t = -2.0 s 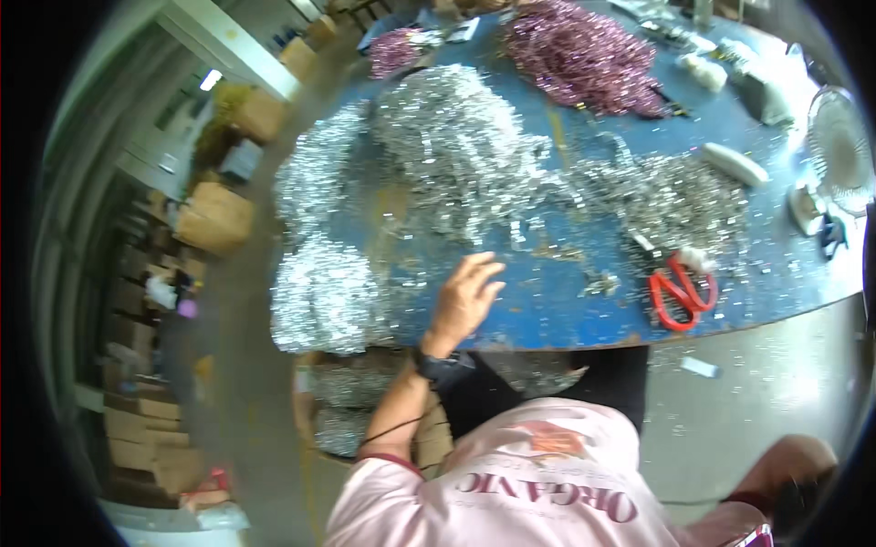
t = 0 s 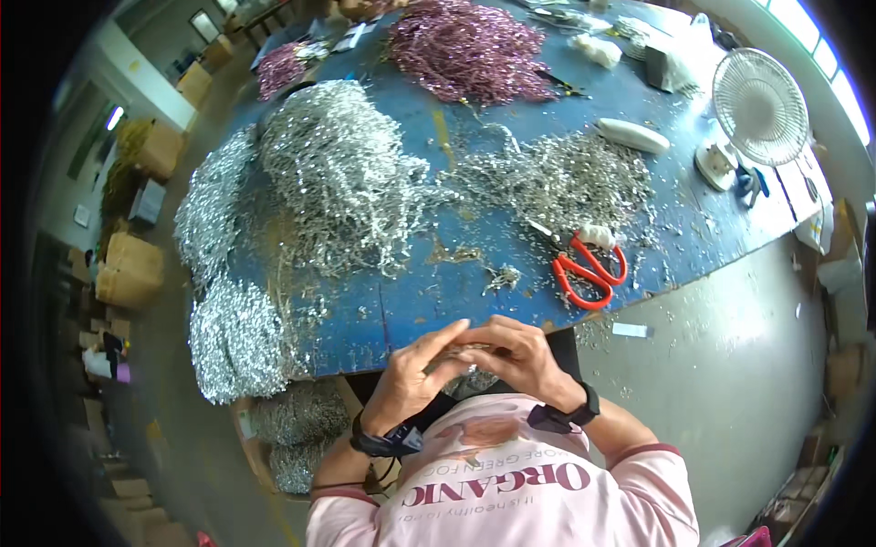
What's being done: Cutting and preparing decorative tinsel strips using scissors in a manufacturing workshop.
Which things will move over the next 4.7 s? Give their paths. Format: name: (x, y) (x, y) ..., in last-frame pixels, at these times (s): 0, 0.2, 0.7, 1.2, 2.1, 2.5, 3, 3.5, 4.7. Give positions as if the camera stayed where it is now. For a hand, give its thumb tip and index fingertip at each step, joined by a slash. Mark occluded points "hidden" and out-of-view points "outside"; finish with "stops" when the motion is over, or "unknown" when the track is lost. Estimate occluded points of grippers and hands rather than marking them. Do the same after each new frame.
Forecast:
small bundle of silver tinsel strips: (458, 358) (448, 370) (431, 379) (450, 325) (438, 327) (438, 315) (437, 321) (447, 321) (446, 321)
left hand: (467, 368)/(471, 327) (437, 356)/(441, 333) (411, 378)/(402, 357) (388, 343)/(387, 337) (380, 343)/(379, 335) (381, 339)/(381, 331) stops
right hand: (470, 360)/(466, 333) (473, 338)/(474, 302) (449, 404)/(433, 364) (512, 323)/(501, 298) (506, 335)/(491, 318) (494, 315)/(487, 306) (497, 311)/(491, 304) (502, 293)/(495, 283) (518, 316)/(506, 296)

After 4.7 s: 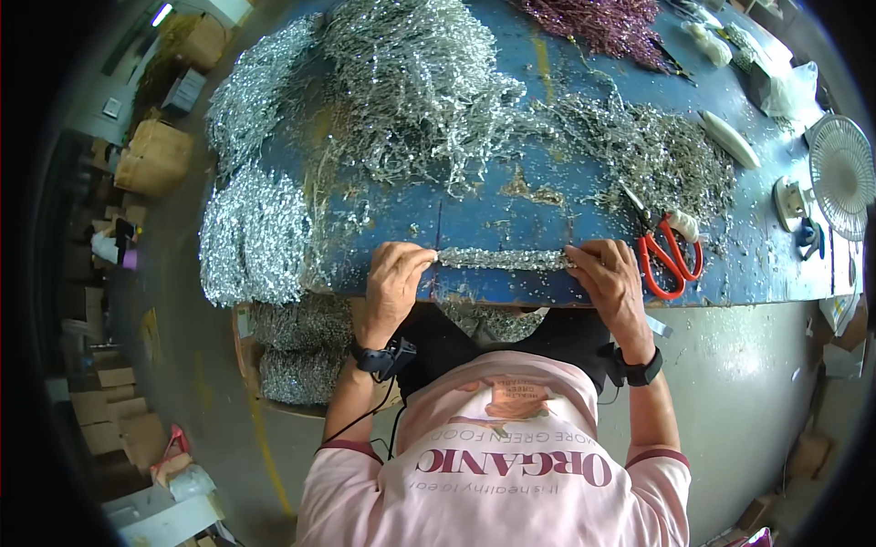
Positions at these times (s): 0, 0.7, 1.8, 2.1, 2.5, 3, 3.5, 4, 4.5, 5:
red-handled scissors: (661, 242) (661, 242) (656, 239) (680, 302) (579, 355) (583, 351) (585, 350) (577, 347) (584, 355) (577, 347)
small bundle of silver tinsel strips: (502, 258) (497, 260) (511, 255) (536, 250) (566, 279) (579, 293) (569, 287) (564, 299) (540, 281) (544, 285)
left hand: (427, 263)/(432, 253) (415, 264)/(419, 257) (552, 264)/(560, 249) (553, 252)/(553, 254) (574, 276)/(568, 288) (587, 299)/(575, 308) (579, 286)/(571, 300) (571, 301)/(565, 311) (555, 295)/(561, 278) (554, 280)/(564, 273)
right hand: (579, 274)/(573, 249) (578, 274)/(568, 246) (666, 260)/(679, 241) (656, 338)/(660, 295) (552, 403)/(586, 327) (559, 378)/(585, 338) (567, 370)/(589, 339) (564, 363)/(578, 343) (565, 382)/(592, 342) (558, 377)/(586, 341)

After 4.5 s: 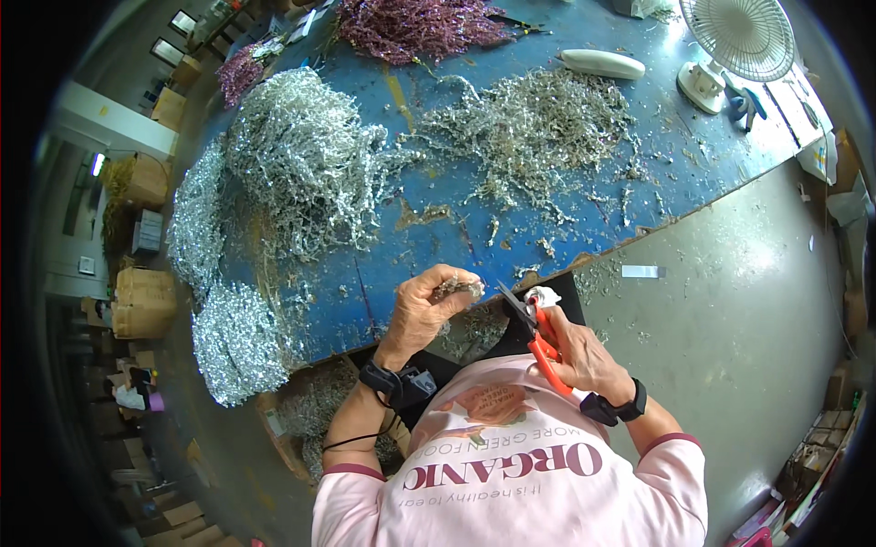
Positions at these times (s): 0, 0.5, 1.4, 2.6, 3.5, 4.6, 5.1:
red-handled scissors: (538, 338) (525, 334) (522, 321) (523, 290) (532, 283) (525, 282) (524, 281)
small bundle of silver tinsel strips: (456, 290) (458, 292) (455, 292) (471, 308) (466, 298) (471, 304) (446, 291)
left hand: (475, 296)/(474, 279) (464, 283)/(472, 274) (463, 293)/(462, 284) (483, 307)/(481, 294) (476, 303)/(472, 284) (482, 305)/(478, 295) (455, 290)/(456, 280)
right hand: (525, 370)/(543, 322) (514, 368)/(533, 324) (507, 359)/(531, 304) (490, 321)/(508, 285) (495, 315)/(505, 278) (492, 310)/(503, 276) (500, 311)/(502, 277)

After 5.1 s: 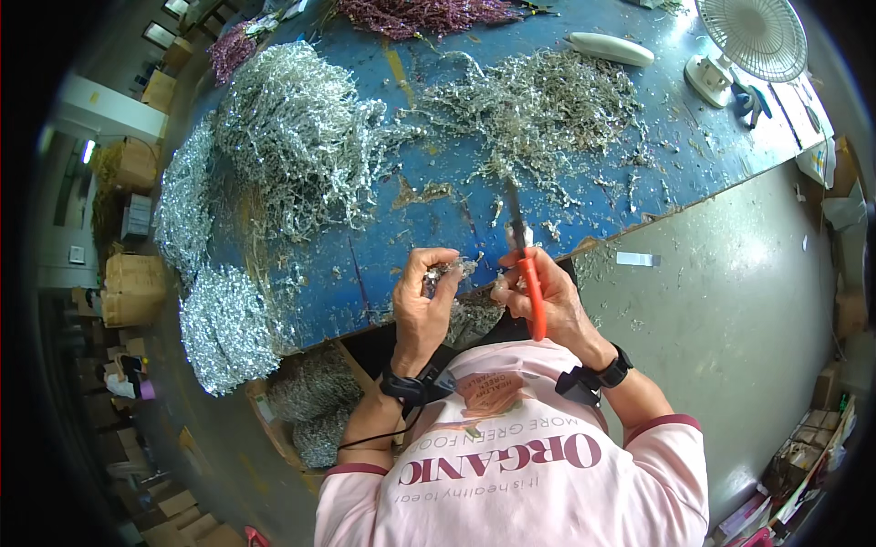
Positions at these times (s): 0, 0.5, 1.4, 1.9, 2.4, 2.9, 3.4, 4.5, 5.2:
red-handled scissors: (527, 265) (543, 262) (528, 324) (541, 296) (545, 287) (539, 275) (547, 279) (525, 315) (526, 308)
small bundle of silver tinsel strips: (445, 275) (477, 293) (457, 287) (456, 283) (458, 282) (466, 296) (476, 302) (452, 290) (491, 279)
left hand: (454, 273)/(455, 263) (505, 296)/(498, 277) (476, 279)/(480, 273) (452, 269)/(461, 253) (481, 285)/(469, 260) (483, 292)/(484, 266) (495, 308)/(497, 295) (469, 281)/(469, 278) (510, 292)/(506, 246)
right hand: (502, 297)/(504, 260) (509, 286)/(516, 257) (510, 354)/(532, 304) (523, 318)/(526, 297) (520, 311)/(520, 284) (500, 299)/(519, 266) (509, 302)/(520, 267) (512, 358)/(535, 296) (490, 333)/(494, 281)

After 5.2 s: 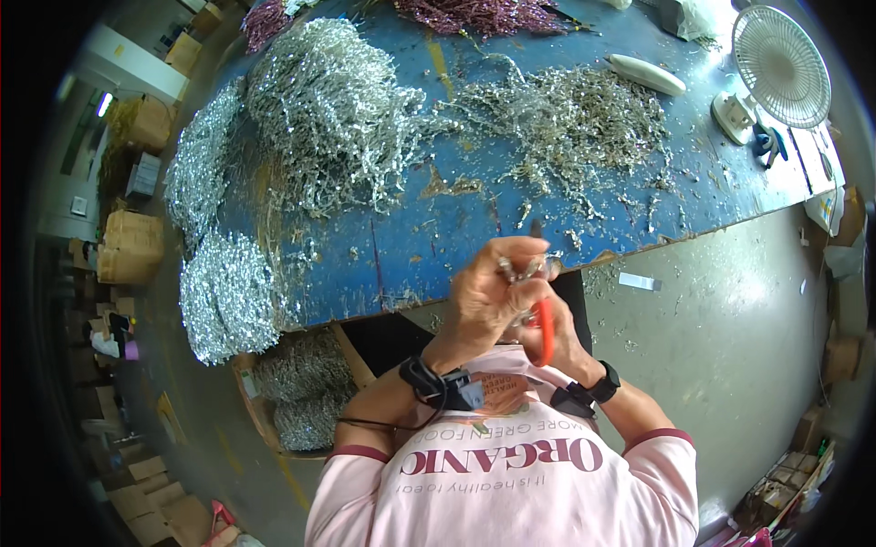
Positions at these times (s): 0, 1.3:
red-handled scissors: (542, 309) (603, 247)
small bundle of silver tinsel strips: (520, 273) (201, 312)
left hand: (538, 288)/(538, 244) (212, 275)/(197, 271)
right hand: (505, 328)/(514, 279) (587, 261)/(577, 236)

